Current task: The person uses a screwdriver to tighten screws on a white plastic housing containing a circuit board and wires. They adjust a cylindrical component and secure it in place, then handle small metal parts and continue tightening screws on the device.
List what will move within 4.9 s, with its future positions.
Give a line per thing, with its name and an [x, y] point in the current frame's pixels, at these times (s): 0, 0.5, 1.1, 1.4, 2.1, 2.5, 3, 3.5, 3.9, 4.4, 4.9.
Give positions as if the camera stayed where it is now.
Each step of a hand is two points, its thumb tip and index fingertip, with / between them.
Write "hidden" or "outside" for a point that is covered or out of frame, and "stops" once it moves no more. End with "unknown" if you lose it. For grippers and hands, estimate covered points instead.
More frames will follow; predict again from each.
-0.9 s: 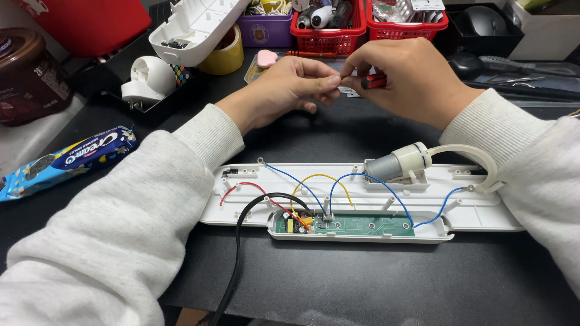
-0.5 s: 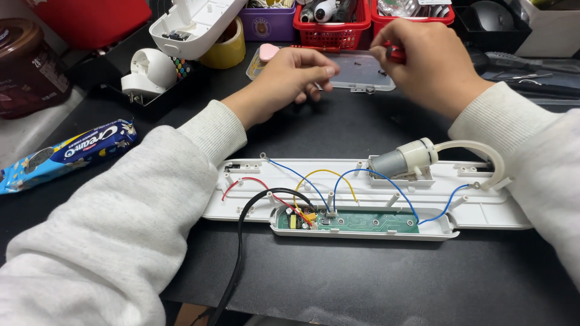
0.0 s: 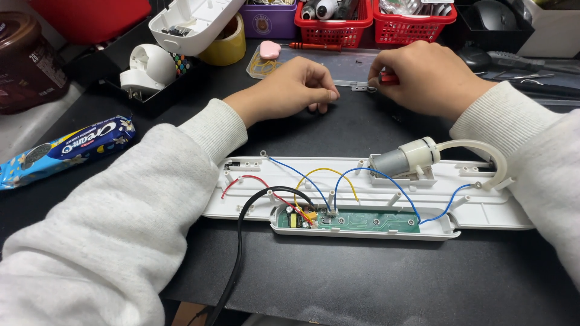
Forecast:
red and black screwdriver: [388, 77] [390, 74] [389, 69] [391, 65] [442, 100] [444, 134] [459, 141] [461, 138] [460, 134] stops
yellow wire: [326, 168] [326, 168] [326, 168] [326, 168] [326, 168] [326, 168] [326, 168] [326, 168] [346, 201] hidden hidden
blue wire: [379, 172] [379, 172] [379, 172] [379, 172] [379, 172] [379, 172] [379, 172] [379, 172] [388, 192] [388, 207] [390, 217]
left hand: [337, 97]/[334, 102] [337, 97]/[333, 102] [336, 97]/[331, 103] [335, 98]/[330, 103] [335, 99]/[332, 104] [334, 99]/[330, 104] [335, 103]/[333, 107] [308, 203]/[326, 170] [320, 188]/[338, 201] [330, 181]/[341, 195] [334, 198]/[345, 208]
right hand: [378, 85]/[378, 77] [378, 81]/[378, 75] [386, 78]/[370, 75] [383, 72]/[370, 66] [424, 168]/[417, 146] [425, 181]/[440, 171] [419, 182]/[421, 168] [420, 183]/[418, 164] [420, 180]/[417, 162] stops

